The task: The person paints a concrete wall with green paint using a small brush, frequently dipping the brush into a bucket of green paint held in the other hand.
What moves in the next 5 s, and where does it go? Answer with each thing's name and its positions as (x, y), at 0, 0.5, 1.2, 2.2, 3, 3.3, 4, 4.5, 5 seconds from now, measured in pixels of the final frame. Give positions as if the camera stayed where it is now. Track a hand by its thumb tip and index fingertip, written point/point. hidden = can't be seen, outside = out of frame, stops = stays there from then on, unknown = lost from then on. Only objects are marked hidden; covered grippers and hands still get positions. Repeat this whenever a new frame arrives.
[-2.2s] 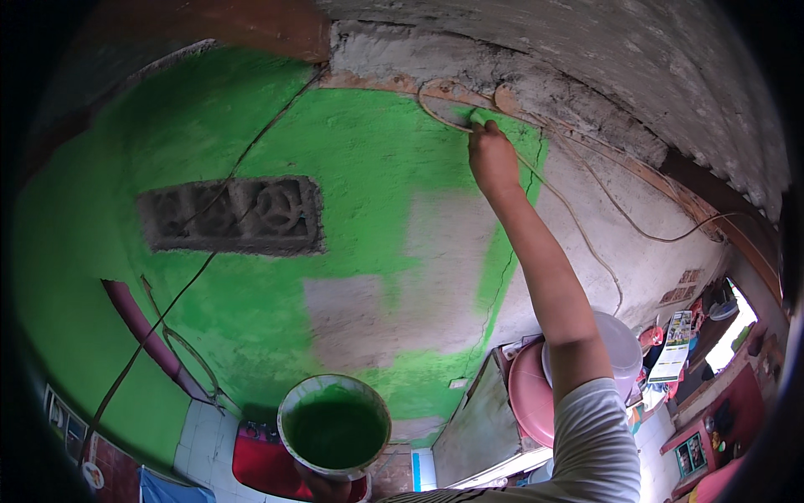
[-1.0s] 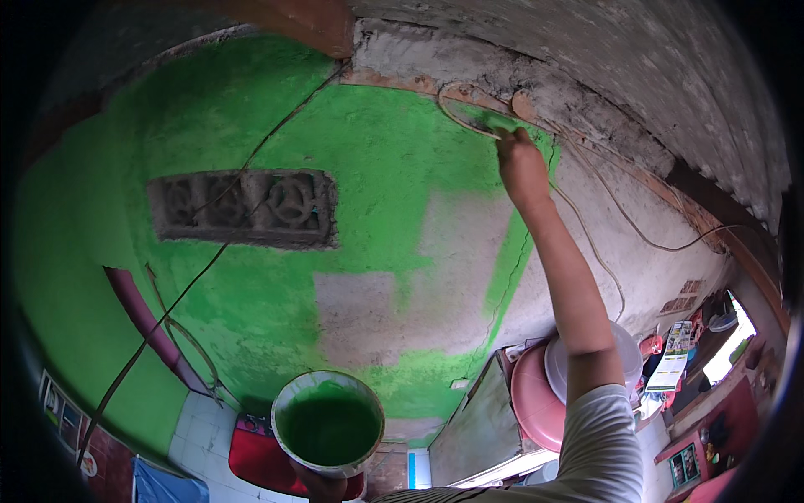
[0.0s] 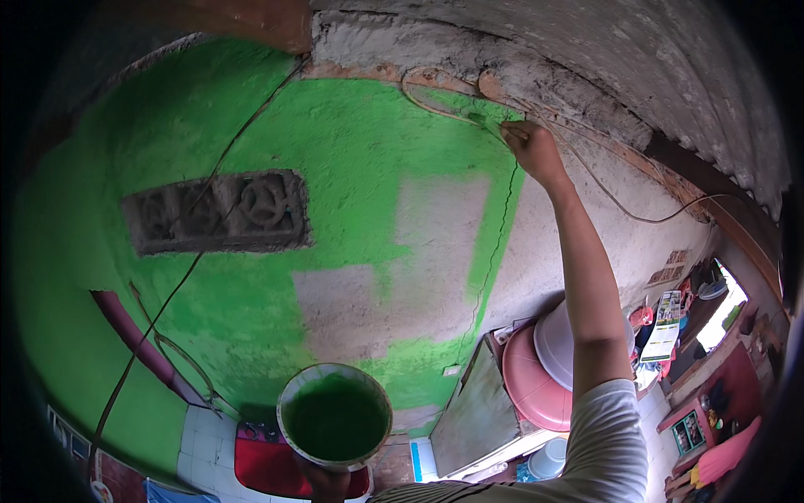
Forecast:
white bucket of green paint: (334, 416) (334, 416) (355, 411) (356, 399) (326, 418) stops
small green paintbrush: (492, 126) (485, 125) (353, 394) (389, 379) (453, 106) (459, 105) (502, 116) (483, 108) (488, 121)
left hand: (347, 456)/(301, 438) (312, 449)/(314, 428) (321, 432)/(326, 412) (303, 422)/(320, 403) (297, 451)/(300, 437) (295, 451)/(301, 438) (338, 450)/(294, 435) (294, 449)/(301, 433) (298, 448)/(300, 432)
right hand: (510, 130)/(511, 125) (494, 129)/(495, 122) (358, 394)/(361, 392) (422, 364)/(417, 375) (468, 108)/(468, 101) (474, 112)/(477, 103) (515, 122)/(521, 117) (496, 114)/(499, 107) (493, 121)/(499, 117)

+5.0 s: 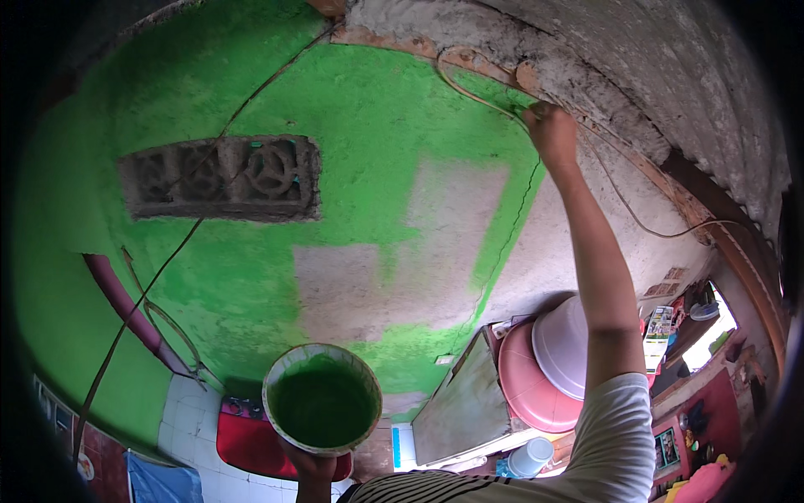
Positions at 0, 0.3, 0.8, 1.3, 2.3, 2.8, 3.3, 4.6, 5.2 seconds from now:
white bucket of green paint: (322, 400) (315, 404) (305, 408) (300, 411) (287, 427) (301, 410) (308, 408) stops
small green paintbrush: (521, 112) (487, 91) (408, 92) (440, 99) (416, 81) (445, 106) (467, 88) (488, 95) (541, 171)
left hand: (291, 433)/(292, 415) (285, 438)/(287, 418) (283, 436)/(282, 414) (262, 439)/(279, 415) (255, 458)/(273, 433) (264, 440)/(282, 418) (267, 436)/(287, 412) (278, 441)/(282, 415) (309, 447)/(274, 417)
right hand: (527, 113)/(532, 109) (494, 102)/(497, 95) (417, 131)/(414, 107) (438, 131)/(443, 114) (389, 95)/(394, 82) (432, 130)/(429, 117) (470, 106)/(475, 96) (495, 109)/(496, 101) (531, 177)/(540, 177)

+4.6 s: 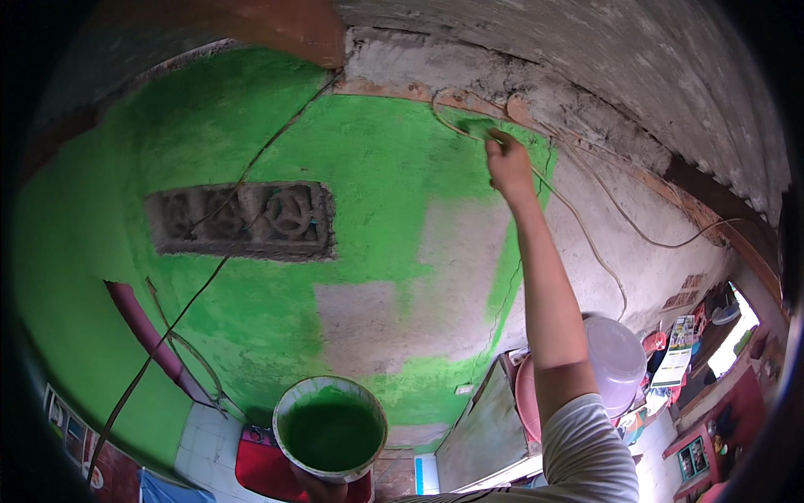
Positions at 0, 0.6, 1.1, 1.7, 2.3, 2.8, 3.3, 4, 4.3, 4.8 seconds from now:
white bucket of green paint: (329, 429) (327, 429) (319, 436) (333, 432) (322, 438) (331, 439) (341, 439) (375, 439) (377, 439) (373, 431)
small green paintbrush: (480, 131) (539, 198) (461, 163) (443, 151) (504, 227) (518, 204) (502, 260) (378, 429) (369, 430) (389, 417)
left hand: (293, 462)/(298, 439) (323, 468)/(290, 441) (310, 466)/(293, 445) (324, 466)/(311, 447) (311, 470)/(313, 450) unknown
right hand: (487, 144)/(489, 135) (529, 205)/(539, 204) (458, 187)/(471, 173) (451, 187)/(457, 162) (513, 254)/(516, 240) (528, 219)/(529, 211) (512, 275)/(512, 263) (393, 433)/(392, 427) (388, 430)/(385, 426) (430, 396)/(419, 399)

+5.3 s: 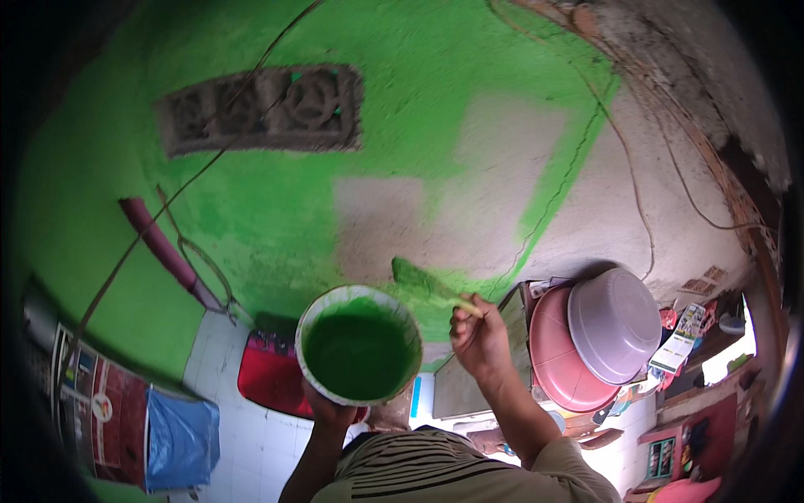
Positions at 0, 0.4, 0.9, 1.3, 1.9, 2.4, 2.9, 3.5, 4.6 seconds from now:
white bucket of green paint: (358, 345) (329, 352) (325, 354) (337, 350) (330, 350) (323, 353) (335, 352) (330, 355) (376, 350)
small green paintbrush: (430, 285) (548, 144) (452, 101) (566, 136) (510, 108) (517, 101) (539, 118) (542, 141) (379, 310)
left hand: (326, 374)/(330, 346) (294, 379)/(305, 359) (293, 380)/(301, 358) (315, 391)/(310, 363) (342, 393)/(327, 368) (310, 387)/(311, 365) (303, 382)/(319, 363) (294, 385)/(314, 363) (310, 364)/(333, 342)
right hand: (479, 293)/(462, 293) (567, 170)/(558, 161) (456, 126)/(457, 116) (561, 149)/(564, 142) (521, 131)/(524, 123) (528, 126)/(533, 116) (531, 138)/(538, 130) (545, 159)/(548, 152) (375, 344)/(385, 339)

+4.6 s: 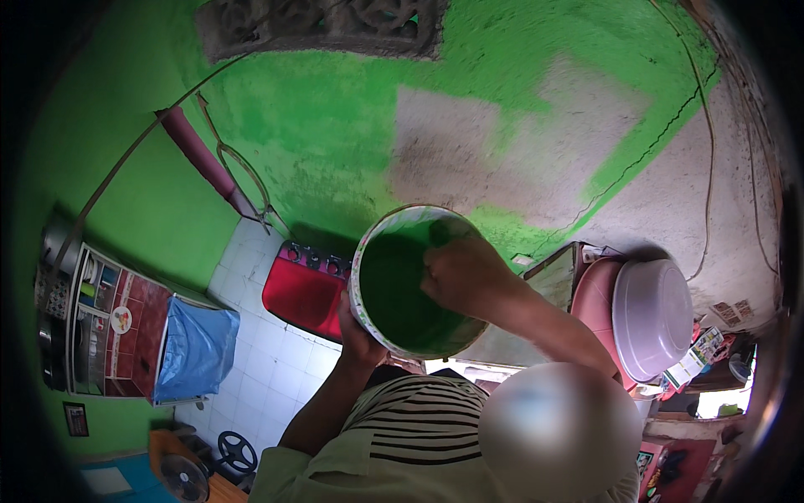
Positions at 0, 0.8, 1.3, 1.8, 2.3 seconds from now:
white bucket of green paint: (420, 282) (417, 281) (410, 272) (372, 276) (360, 279)
small green paintbrush: (437, 239) (463, 271) (491, 238) (626, 111) (563, 68)
left hand: (345, 287)/(375, 266) (344, 291)/(377, 272) (351, 285)/(382, 267) (333, 303)/(351, 278) (311, 313)/(335, 278)
right hand: (426, 277)/(436, 273) (530, 257)/(508, 258) (550, 253)/(527, 242) (643, 140)/(638, 132) (561, 91)/(567, 79)

